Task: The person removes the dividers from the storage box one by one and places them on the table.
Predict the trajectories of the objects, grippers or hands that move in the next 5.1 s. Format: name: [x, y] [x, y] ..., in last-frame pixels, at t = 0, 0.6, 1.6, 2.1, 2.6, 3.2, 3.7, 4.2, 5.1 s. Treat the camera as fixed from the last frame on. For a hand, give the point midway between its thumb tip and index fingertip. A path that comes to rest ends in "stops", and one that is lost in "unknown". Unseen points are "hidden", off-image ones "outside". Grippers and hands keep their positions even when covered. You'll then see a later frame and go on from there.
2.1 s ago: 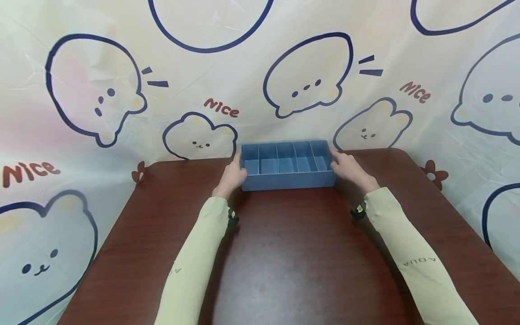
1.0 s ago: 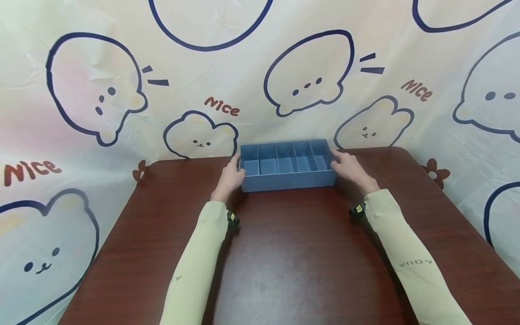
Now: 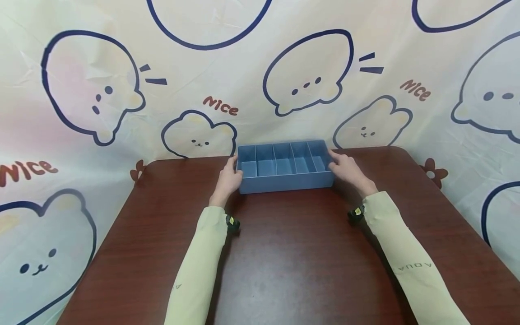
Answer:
blue plastic storage box: [285, 169] [285, 169] [284, 171] [282, 172] [281, 173] [280, 174] [278, 176] stops
left hand: [233, 163] [234, 162] [230, 165] [229, 166] [228, 167] [226, 168] [224, 170] stops
right hand: [325, 156] [324, 157] [322, 159] [321, 159] [320, 161] [319, 161] [318, 162] stops

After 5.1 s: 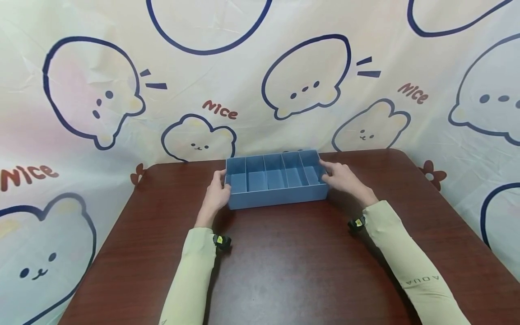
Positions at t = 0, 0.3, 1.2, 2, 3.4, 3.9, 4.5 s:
right hand: [316, 168] [316, 169] [315, 167] [307, 155] [295, 160] [295, 164] [294, 167]

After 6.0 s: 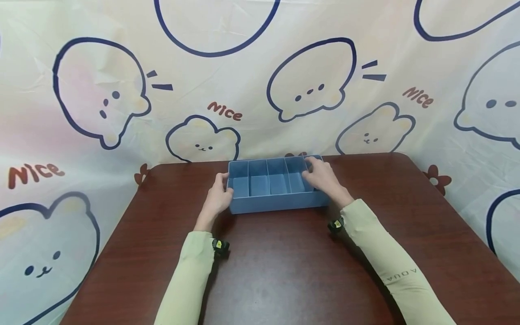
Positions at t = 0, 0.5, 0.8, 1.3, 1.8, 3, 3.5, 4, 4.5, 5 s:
blue plastic divider: [308, 172] [309, 170] [309, 168] [310, 167] [310, 164] [319, 158] [325, 158] [329, 156] [337, 156] [342, 157]
right hand: [300, 165] [301, 162] [302, 159] [303, 156] [304, 152] [317, 144] [325, 143] [329, 142] [339, 142] [345, 144]

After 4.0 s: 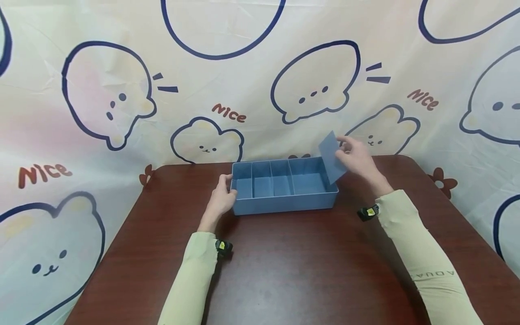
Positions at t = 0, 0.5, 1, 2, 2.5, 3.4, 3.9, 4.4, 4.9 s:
blue plastic divider: [333, 158] [342, 158] [345, 159] [357, 164] [361, 174] [364, 185] [368, 187] [377, 189] [382, 196]
right hand: [333, 144] [343, 144] [349, 146] [357, 152] [359, 161] [360, 172] [362, 175] [373, 177] [383, 178]

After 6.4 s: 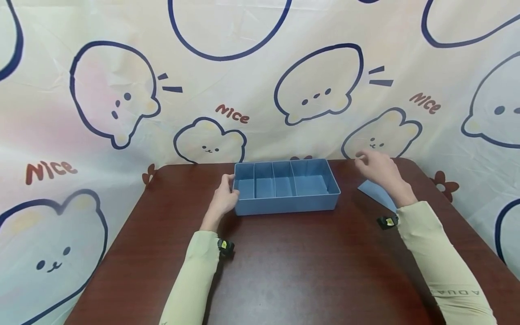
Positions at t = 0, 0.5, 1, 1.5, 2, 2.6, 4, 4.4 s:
right hand: [352, 158] [340, 154] [325, 153] [310, 156] [299, 162] [293, 165] [286, 171] [285, 173]

